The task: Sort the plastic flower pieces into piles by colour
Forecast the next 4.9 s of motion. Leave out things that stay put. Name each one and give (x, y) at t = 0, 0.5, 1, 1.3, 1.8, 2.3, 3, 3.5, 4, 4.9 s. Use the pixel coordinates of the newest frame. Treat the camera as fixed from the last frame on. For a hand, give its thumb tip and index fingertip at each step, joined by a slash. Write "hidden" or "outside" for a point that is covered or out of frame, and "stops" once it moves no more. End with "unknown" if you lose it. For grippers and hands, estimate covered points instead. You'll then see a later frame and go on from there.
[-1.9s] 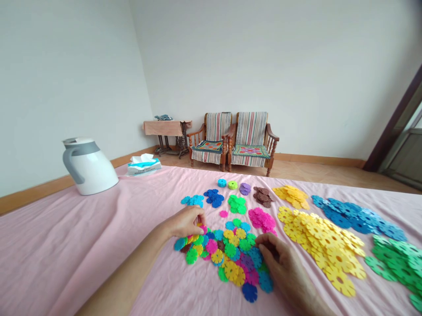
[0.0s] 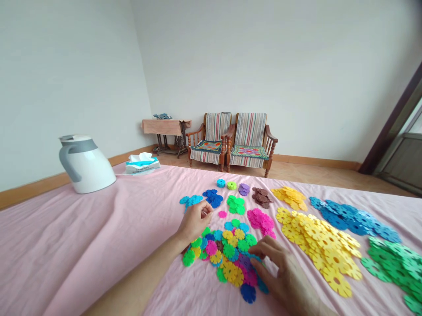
small pink flower piece: (222, 214) (222, 214) (222, 214) (222, 214) (222, 214) (222, 214) (222, 214) (222, 214) (223, 218) (274, 240)
pink flower piece: (243, 266) (242, 270) (240, 274) (250, 253) (270, 238) (271, 240) hidden hidden hidden hidden
pink flower piece: (251, 278) (251, 278) (251, 278) (251, 278) (251, 278) (250, 279) (273, 238) hidden hidden hidden
left hand: (212, 214)/(213, 214) (214, 217)/(214, 220) (214, 216)/(214, 219) (214, 216)/(215, 220) (215, 217)/(215, 221) (215, 217)/(215, 220) (216, 218)/(216, 221) (217, 220)/(228, 216) (221, 217)/(225, 221) (222, 215)/(224, 221)
right hand: (253, 257)/(249, 260) (241, 280)/(232, 270) (236, 282)/(236, 275) (252, 250)/(253, 255) (271, 236)/(269, 238) (252, 285)/(253, 281) (277, 234)/(276, 237) (265, 243)/(263, 247) (263, 245)/(260, 249) (278, 234)/(279, 240)

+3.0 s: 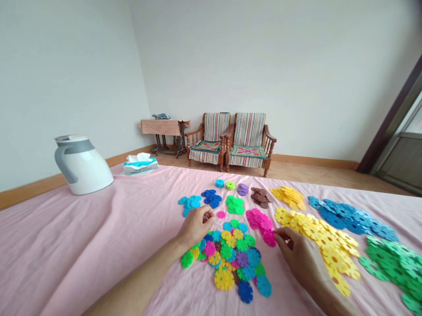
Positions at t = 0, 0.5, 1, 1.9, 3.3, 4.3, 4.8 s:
small pink flower piece: (221, 214) (221, 214) (221, 219) (273, 241) hidden hidden hidden
green flower piece: (250, 241) (250, 241) (250, 241) (250, 241) (233, 207) (236, 210) hidden
green flower piece: (243, 246) (243, 246) (243, 246) (243, 246) (243, 246) (251, 232) (229, 211)
left hand: (215, 218)/(214, 222) (216, 220)/(227, 216) (219, 217)/(224, 221) (221, 216)/(223, 222) (198, 203)/(201, 205) stops
right hand: (276, 234)/(275, 238) (264, 244)/(262, 248) (262, 246)/(259, 249) (277, 234)/(278, 241) (237, 207)/(234, 204) (256, 232)/(254, 233) (235, 209)/(232, 210)

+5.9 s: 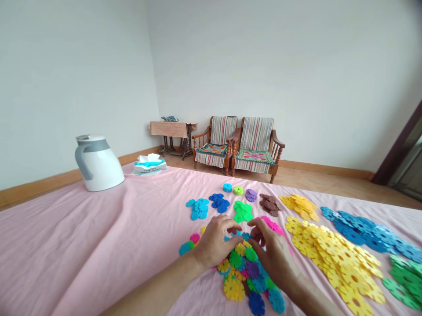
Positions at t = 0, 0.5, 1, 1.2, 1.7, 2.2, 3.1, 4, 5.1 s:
light blue flower piece: (245, 235) (196, 205) hidden hidden hidden hidden hidden hidden hidden
light blue flower piece: (237, 232) (237, 232) (237, 232) (237, 232) (238, 233) (227, 224) hidden hidden hidden
light blue flower piece: hidden (225, 242) (225, 242) (225, 242) (225, 242) (225, 242) (224, 241) (193, 205) hidden
light blue flower piece: hidden hidden hidden hidden hidden (259, 249) (259, 249) (259, 249) (246, 237)
left hand: (245, 239)/(245, 234) (197, 201)/(198, 205) (218, 212)/(221, 215) (236, 233)/(243, 232) (233, 235)/(243, 228) (223, 223)/(226, 221) (224, 250)/(230, 243) (191, 201)/(193, 200) (245, 241)/(252, 239)
right hand: (251, 238)/(248, 229) (267, 254)/(262, 242) (274, 254)/(270, 247) (275, 254)/(269, 248) (272, 254)/(267, 248) (273, 254)/(267, 249) (272, 255)/(268, 251) (272, 254)/(267, 250) (271, 258)/(262, 257)

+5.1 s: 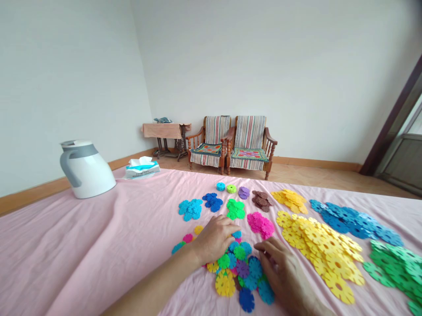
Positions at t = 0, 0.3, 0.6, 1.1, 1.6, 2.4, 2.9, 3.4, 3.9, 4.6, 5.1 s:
light blue flower piece: (237, 234) (239, 234) (208, 204) (195, 204) hidden hidden hidden hidden hidden hidden hidden
light blue flower piece: hidden hidden (236, 245) (236, 245) (232, 240) (225, 232) (214, 210) (193, 203) hidden hidden hidden
small purple flower piece: hidden hidden hidden hidden hidden (233, 249) (233, 249) (233, 249) (233, 249) (191, 202) (189, 205)
left hand: (236, 238)/(243, 236) (240, 237)/(242, 241) (208, 203)/(211, 207) (191, 198)/(194, 196) (252, 265)/(257, 251) (223, 236)/(228, 240) (212, 211)/(215, 213) (194, 200)/(196, 198) (238, 262)/(238, 250) (188, 200)/(188, 204) (179, 197)/(182, 198)
right hand: (261, 253)/(253, 252) (262, 251)/(253, 254) (260, 251)/(254, 255) (260, 252)/(252, 252) (267, 249)/(257, 248) (266, 250)/(258, 251) (264, 250)/(257, 251) (265, 251)/(256, 250) (266, 251)/(257, 251) (266, 250)/(257, 250) (253, 248)/(246, 246)

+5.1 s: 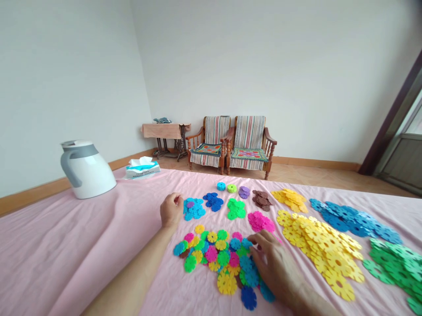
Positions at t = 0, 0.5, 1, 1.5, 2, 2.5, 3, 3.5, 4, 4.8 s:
pink flower piece: (237, 237) (236, 237) (239, 241) (265, 234) (265, 232) hidden hidden hidden hidden hidden
pink flower piece: (234, 260) (234, 260) (234, 260) (234, 260) (234, 260) (233, 264) (263, 229) hidden hidden hidden
right hand: (255, 247)/(247, 245) (242, 238)/(240, 237) (245, 239)/(245, 240) (267, 231)/(268, 234) (262, 227)/(261, 229) (231, 267)/(233, 274) (263, 230)/(261, 231) (253, 240)/(249, 240) (251, 248)/(250, 245) (252, 247)/(251, 245)

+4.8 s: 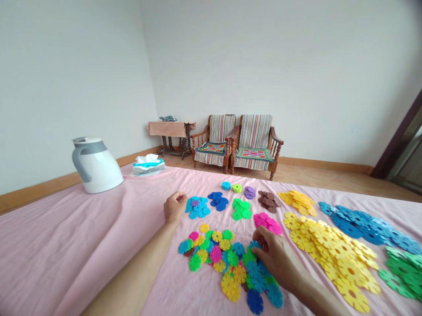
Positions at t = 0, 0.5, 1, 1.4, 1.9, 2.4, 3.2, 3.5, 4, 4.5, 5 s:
small purple flower piece: (195, 203) (193, 203) (230, 200) (248, 189) (251, 191) stops
pink flower piece: (216, 254) (216, 254) (216, 254) (216, 254) (216, 254) (216, 254) (230, 245) (248, 264) (281, 246) (284, 250) (291, 253)
left hand: (186, 196)/(188, 197) (195, 199)/(197, 201) (227, 199)/(231, 198) (242, 192)/(246, 191) (227, 199)/(230, 199) (211, 263)/(219, 252) (233, 246)/(236, 252) (251, 265)/(254, 269) (220, 224)/(222, 230) (214, 219)/(216, 225) (212, 218)/(214, 221)
right hand: (258, 249)/(257, 246) (257, 249)/(256, 247) (259, 248)/(254, 236) (277, 252)/(271, 250) (274, 256)/(267, 254) (272, 257)/(265, 255) (267, 258)/(260, 257) (253, 269)/(252, 278) (282, 246)/(291, 262) (285, 250)/(300, 267) (265, 282)/(264, 282)

